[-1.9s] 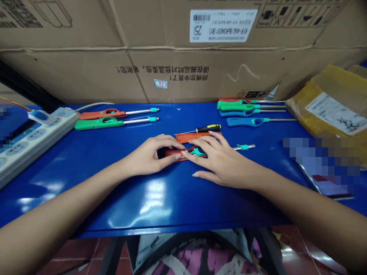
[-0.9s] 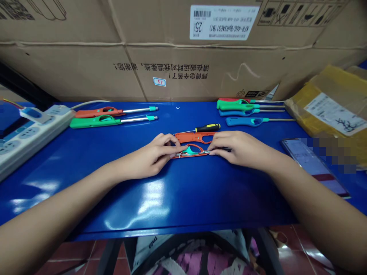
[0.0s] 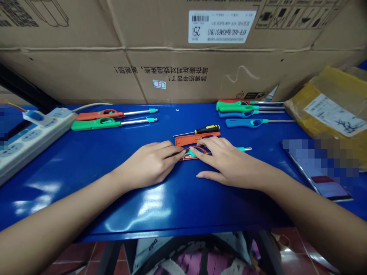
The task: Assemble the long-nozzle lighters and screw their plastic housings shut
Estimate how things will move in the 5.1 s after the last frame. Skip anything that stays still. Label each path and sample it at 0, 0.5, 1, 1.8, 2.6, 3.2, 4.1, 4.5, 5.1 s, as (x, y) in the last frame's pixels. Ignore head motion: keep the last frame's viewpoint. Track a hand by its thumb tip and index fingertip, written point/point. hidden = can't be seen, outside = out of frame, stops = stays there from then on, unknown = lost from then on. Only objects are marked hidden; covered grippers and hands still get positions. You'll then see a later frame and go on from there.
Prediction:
orange housing cover: (194, 139) (194, 139) (194, 139) (194, 139) (194, 139) (188, 139) (183, 152) (183, 154) (183, 155)
left hand: (178, 162)/(188, 154) (177, 166)/(193, 157) (172, 162)/(182, 158) (168, 162)/(174, 161) (169, 142)/(171, 136) (171, 135)/(171, 130) (171, 161)/(178, 149) (173, 162)/(179, 152) (174, 163)/(178, 153)
right hand: (199, 174)/(191, 151) (205, 166)/(196, 155) (199, 166)/(186, 151) (194, 173)/(181, 157) (210, 139)/(212, 132) (209, 138)/(209, 140) (213, 153)/(212, 153) (213, 155)/(212, 156) (211, 155)/(212, 157)

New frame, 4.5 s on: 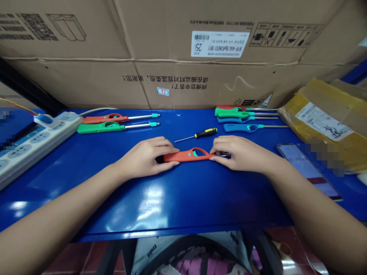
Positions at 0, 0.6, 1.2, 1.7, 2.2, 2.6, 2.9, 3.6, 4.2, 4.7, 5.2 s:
orange long-nozzle lighter: (188, 157) (188, 157) (190, 152) (190, 155) (189, 153) (189, 157) (189, 158) (189, 149) (190, 160) (195, 155) (197, 157)
orange housing cover: (186, 156) (186, 157) (189, 151) (188, 154) (187, 152) (188, 157) (188, 158) (187, 149) (188, 159) (192, 154) (194, 156)
left hand: (176, 164)/(181, 154) (177, 165)/(180, 156) (178, 158)/(178, 154) (181, 162)/(182, 158) (180, 143)/(186, 146) (184, 165)/(192, 155) (184, 166)/(191, 156) (180, 158)/(183, 148) (188, 165)/(189, 160) (185, 159)/(187, 148) (187, 157)/(187, 152)
right hand: (213, 157)/(212, 159) (211, 157)/(212, 160) (210, 155)/(211, 153) (202, 154)/(201, 154) (197, 161)/(191, 145) (198, 161)/(189, 150) (197, 162)/(191, 156) (209, 150)/(208, 149) (197, 162)/(193, 162) (195, 163)/(190, 153) (206, 140)/(200, 138)

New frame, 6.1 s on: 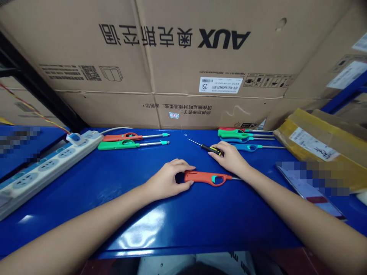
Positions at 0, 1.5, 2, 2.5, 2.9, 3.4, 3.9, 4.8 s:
orange long-nozzle lighter: (208, 178) (213, 181) (213, 181) (213, 181) (213, 181) (213, 181) (213, 181) (217, 184)
orange housing cover: (205, 177) (211, 181) (211, 181) (211, 181) (211, 181) (211, 181) (211, 181) (214, 184)
black and yellow screwdriver: (209, 148) (230, 150) (222, 153) (223, 151) (222, 152) (223, 150) (222, 151) (228, 158)
left hand: (191, 182)/(197, 169) (199, 185)/(200, 170) (196, 175)/(199, 175) (195, 173)/(197, 173) (195, 173)/(197, 172) (194, 172)/(197, 171) (193, 170)/(195, 170) (204, 200)/(203, 184)
right hand: (209, 152)/(208, 150) (245, 129)/(234, 138) (237, 135)/(227, 142) (239, 134)/(230, 141) (238, 134)/(229, 143) (238, 133)/(228, 143) (236, 137)/(228, 143) (229, 150)/(228, 141)

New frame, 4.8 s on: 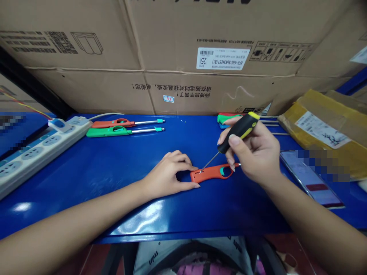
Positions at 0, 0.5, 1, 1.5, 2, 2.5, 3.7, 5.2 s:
black and yellow screwdriver: (226, 145) (218, 153) (217, 154) (214, 154) (215, 155) (214, 156) (215, 156) (207, 156)
right hand: (229, 135)/(228, 125) (210, 157)/(213, 140) (210, 158)/(213, 141) (207, 160)/(211, 142) (209, 160)/(213, 145) (207, 162)/(211, 146) (219, 160)/(216, 132) (197, 160)/(191, 142)

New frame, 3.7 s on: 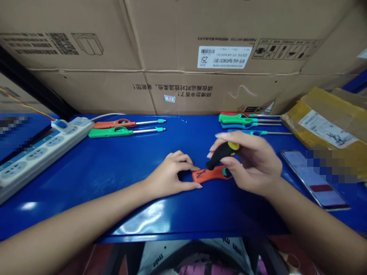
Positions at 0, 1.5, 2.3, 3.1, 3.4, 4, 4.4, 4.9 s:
black and yellow screwdriver: (217, 158) (210, 162) (209, 163) (208, 165) (206, 164) (209, 161) (206, 161) (202, 162)
right hand: (221, 162)/(218, 134) (199, 162)/(193, 144) (199, 163)/(192, 147) (210, 157)/(189, 139) (211, 156)/(187, 137) (201, 162)/(195, 147) (204, 163)/(188, 141) (206, 158)/(189, 142)

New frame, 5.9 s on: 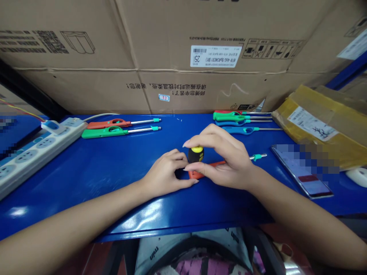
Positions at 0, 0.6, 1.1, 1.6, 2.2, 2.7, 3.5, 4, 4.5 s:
orange long-nozzle lighter: (211, 166) (202, 170) (200, 170) (180, 167) (181, 155) (179, 157) (187, 146) (198, 147) (228, 126)
orange housing cover: (198, 175) (199, 170) (197, 170) (177, 166) (178, 156) (177, 158) (184, 147) (194, 148) (225, 126)
black and yellow screwdriver: (196, 157) (215, 123) (196, 138) stops
left hand: (196, 179)/(192, 172) (185, 181)/(185, 170) (193, 178)/(196, 168) (178, 172)/(175, 165) (181, 163)/(184, 152) (182, 165)/(183, 155) (178, 154)/(174, 153) (179, 155)/(180, 142) (141, 134)/(142, 126)
right hand: (188, 169)/(186, 149) (221, 115)/(234, 104) (201, 142)/(199, 140) (235, 173)/(236, 164) (204, 153)/(203, 153) (205, 154)/(200, 153) (208, 143)/(207, 140) (203, 149)/(190, 145) (229, 127)/(223, 124)

